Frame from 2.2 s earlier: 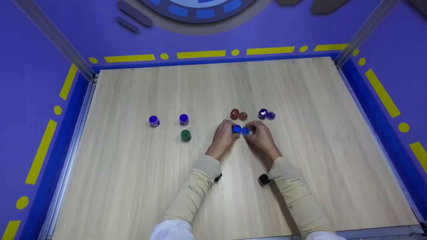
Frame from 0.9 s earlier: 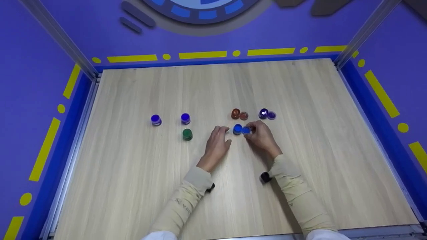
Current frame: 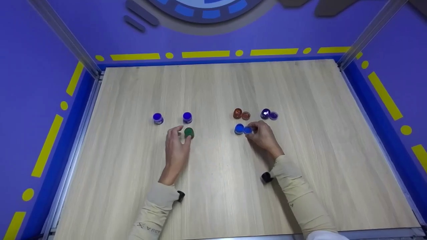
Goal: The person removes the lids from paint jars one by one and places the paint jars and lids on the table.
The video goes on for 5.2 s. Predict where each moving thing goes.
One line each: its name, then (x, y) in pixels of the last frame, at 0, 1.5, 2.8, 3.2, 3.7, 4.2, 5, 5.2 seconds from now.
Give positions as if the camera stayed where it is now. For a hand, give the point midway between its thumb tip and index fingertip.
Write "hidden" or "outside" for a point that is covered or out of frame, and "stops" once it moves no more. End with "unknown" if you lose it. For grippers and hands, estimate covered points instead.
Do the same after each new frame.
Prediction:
green paint jar: (189, 134) (189, 134) (203, 151) (210, 157) (217, 161) stops
green jar lid: (189, 131) (189, 132) (203, 149) (210, 155) (218, 160) stops
left hand: (190, 135) (195, 136) (208, 153) (215, 159) (222, 163) stops
right hand: (250, 134) (251, 134) (251, 138) (234, 151) (218, 162) stops

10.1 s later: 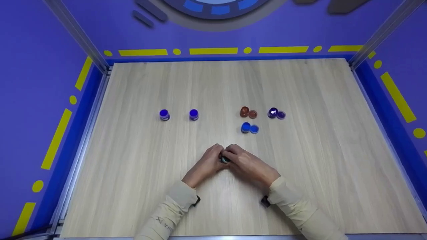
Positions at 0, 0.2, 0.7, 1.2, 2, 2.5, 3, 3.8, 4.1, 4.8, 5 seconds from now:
green jar lid: (225, 159) (226, 159) (227, 158) (226, 158) (226, 158) (227, 157) (226, 158) (225, 159) (226, 158) (237, 156) (241, 155)
right hand: (227, 160) (227, 161) (229, 161) (227, 162) (229, 158) (230, 157) (227, 161) (226, 160) (227, 161) (236, 160) (241, 160)

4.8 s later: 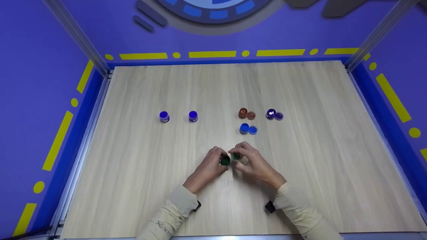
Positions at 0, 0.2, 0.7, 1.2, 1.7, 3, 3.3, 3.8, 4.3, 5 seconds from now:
green paint jar: (225, 161) (225, 161) (223, 157) (218, 144) (217, 131) (213, 116) stops
green jar lid: (236, 156) (240, 155) (245, 157) (244, 158) (242, 158) (234, 147) (232, 142) (226, 121) (224, 118) (222, 118)
left hand: (229, 163) (230, 163) (228, 159) (223, 147) (221, 134) (217, 119) stops
right hand: (235, 160) (239, 160) (246, 160) (246, 160) (244, 160) (236, 149) (233, 144) (227, 122) stops

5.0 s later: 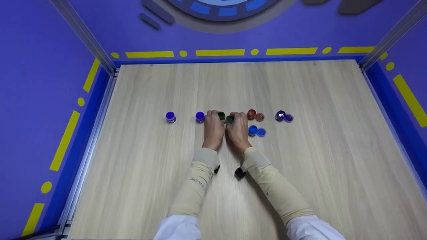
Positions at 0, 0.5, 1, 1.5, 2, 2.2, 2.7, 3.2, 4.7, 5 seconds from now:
violet paint jar with lid: (200, 117) (200, 117) (200, 117) (200, 117) (200, 117) (200, 117) (200, 117) (199, 117) (202, 134) (206, 141)
left hand: (223, 120) (224, 120) (224, 120) (221, 123) (201, 117) (197, 117) (203, 119) (204, 120) (207, 138) (212, 144)
right hand: (232, 121) (232, 121) (232, 120) (232, 120) (232, 121) (232, 120) (231, 120) (232, 120) (226, 143) (226, 146)

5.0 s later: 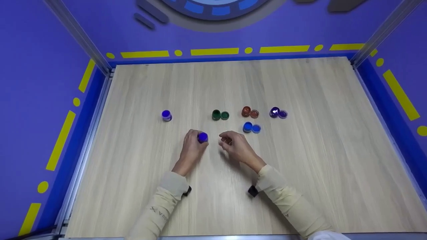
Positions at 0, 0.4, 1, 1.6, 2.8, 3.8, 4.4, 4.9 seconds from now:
violet paint jar with lid: (202, 138) (211, 148) (223, 157) (229, 162) stops
left hand: (208, 142) (216, 151) (227, 161) (233, 167) stops
right hand: (222, 142) (221, 150) (225, 160) (229, 167) stops

